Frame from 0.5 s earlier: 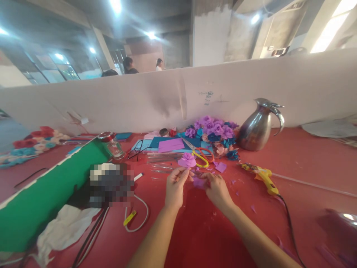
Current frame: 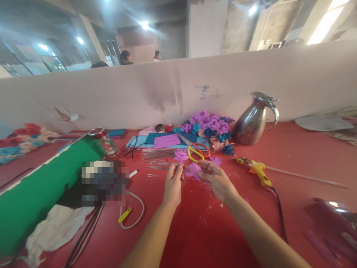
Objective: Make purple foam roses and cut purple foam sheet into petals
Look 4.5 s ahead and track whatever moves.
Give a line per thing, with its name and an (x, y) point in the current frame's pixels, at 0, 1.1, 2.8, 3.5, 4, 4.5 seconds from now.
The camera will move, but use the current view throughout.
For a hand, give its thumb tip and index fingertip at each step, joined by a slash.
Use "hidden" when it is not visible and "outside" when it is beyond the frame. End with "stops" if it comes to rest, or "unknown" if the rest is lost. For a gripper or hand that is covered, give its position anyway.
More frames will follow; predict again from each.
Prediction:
purple foam rose on wire stem: (181, 156) (183, 164) hidden (185, 163) (189, 165) (192, 162)
purple foam petal: (194, 171) (197, 186) hidden (197, 184) (199, 189) (210, 162)
yellow hot glue gun: (259, 172) (260, 162) (223, 185) (249, 165) (253, 168) (253, 168)
left hand: (184, 165)/(184, 167) (198, 181)/(195, 181) unknown
right hand: (199, 173)/(199, 162) (251, 170)/(253, 170) (220, 192)/(224, 192) (242, 165)/(245, 174) (199, 182)/(193, 182) (215, 159)/(211, 160)

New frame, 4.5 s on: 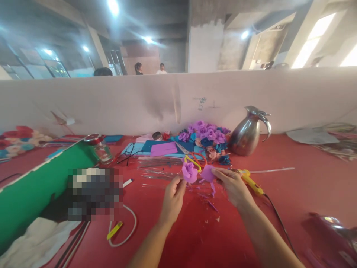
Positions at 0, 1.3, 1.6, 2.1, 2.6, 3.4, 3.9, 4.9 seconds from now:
purple foam rose on wire stem: (190, 173) (187, 173) (188, 175) (192, 176) (192, 176) (194, 177) (186, 168) (194, 179)
purple foam petal: (208, 173) (203, 174) (205, 174) (206, 173) (205, 172) (204, 176) (189, 169) hidden
left hand: (186, 179)/(191, 182) (194, 184)/(194, 181) (196, 184)/(195, 181) (197, 185)/(196, 179) (197, 185)/(196, 180) (198, 188)/(199, 181) (193, 184)/(190, 181) (197, 188)/(198, 182)
right hand: (213, 170)/(208, 171) (210, 172)/(208, 173) (211, 173)/(206, 173) (211, 173)/(207, 174) (207, 180)/(205, 175) (200, 183)/(200, 178) (201, 182)/(200, 179) (207, 178)/(204, 185)

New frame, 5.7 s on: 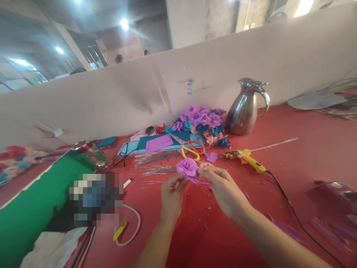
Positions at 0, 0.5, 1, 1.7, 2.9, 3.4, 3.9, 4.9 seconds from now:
purple foam rose on wire stem: (187, 169) (181, 166) (188, 170) (190, 172) (190, 169) (184, 162) (190, 165) (185, 175)
left hand: (190, 179)/(190, 175) (190, 180)/(188, 177) (194, 183)/(193, 179) (193, 180)/(193, 172) (195, 183)/(195, 177) (192, 178)/(190, 175) (198, 181)/(200, 179) (189, 179)/(189, 174)
right hand: (201, 169)/(201, 177) (192, 179)/(193, 177) (197, 175)/(199, 174) (195, 178)/(191, 177) (190, 181)/(187, 172) (193, 172)/(192, 173) (193, 173)/(192, 173) (204, 168)/(202, 171)

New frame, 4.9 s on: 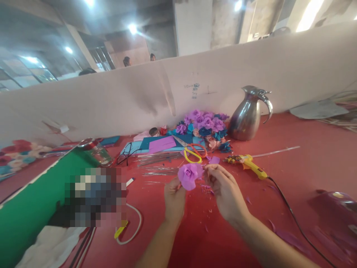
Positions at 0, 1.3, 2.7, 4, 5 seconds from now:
purple foam rose on wire stem: (189, 176) (193, 167) (192, 167) (192, 168) (186, 166)
left hand: (192, 181)/(192, 175) (200, 182)/(201, 180) (200, 183)/(201, 179) (193, 178)/(193, 178) (188, 175)/(189, 174)
right hand: (208, 170)/(205, 173) (196, 177)/(198, 181) (196, 176)/(195, 178) (198, 181)/(197, 183) (195, 183)/(190, 182)

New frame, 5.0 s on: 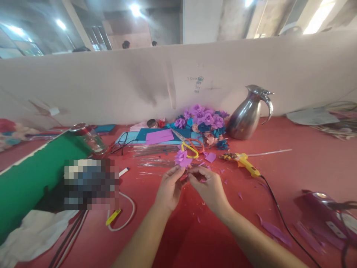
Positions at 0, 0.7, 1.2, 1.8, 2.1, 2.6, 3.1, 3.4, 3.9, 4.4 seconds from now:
purple foam rose on wire stem: (183, 159) (181, 162) (184, 157) (186, 173) (183, 172) (183, 169) (184, 168) (184, 168) (186, 170) (187, 170)
left hand: (185, 168)/(186, 167) (185, 169)/(185, 169) (186, 169)/(186, 170) (188, 174)/(190, 170) (188, 174)/(189, 173) (189, 171)/(188, 180) (190, 172)/(188, 172) (191, 173)/(188, 175) (190, 173)/(192, 175) unknown
right hand: (191, 176)/(186, 175) (190, 177)/(183, 177) (189, 173)/(186, 174) (198, 170)/(194, 173) (197, 171)/(197, 176) (192, 171)/(190, 184) (197, 170)/(195, 174) (194, 169)/(193, 181) (198, 166)/(197, 171) (204, 165)/(203, 170)

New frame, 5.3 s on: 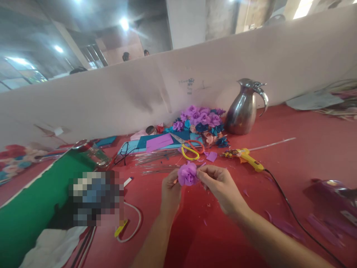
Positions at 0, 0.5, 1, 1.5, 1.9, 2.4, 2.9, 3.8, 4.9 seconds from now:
purple foam rose on wire stem: (187, 174) (188, 175) (187, 175) (188, 179) (191, 183) (176, 165) (179, 164) (180, 170) (159, 164)
left hand: (188, 177)/(189, 175) (192, 178)/(192, 179) (193, 181)/(192, 175) (189, 179)/(192, 180) (191, 180)/(194, 182) (183, 174)/(182, 170) (182, 173)/(181, 173) (185, 177)/(186, 173) (169, 168)/(167, 169)
right hand: (196, 171)/(199, 183) (200, 167)/(201, 177) (200, 174)/(194, 173) (197, 170)/(193, 171) (198, 170)/(197, 166) (187, 180)/(183, 176) (188, 182)/(184, 181) (190, 183)/(183, 182) (195, 180)/(192, 186)

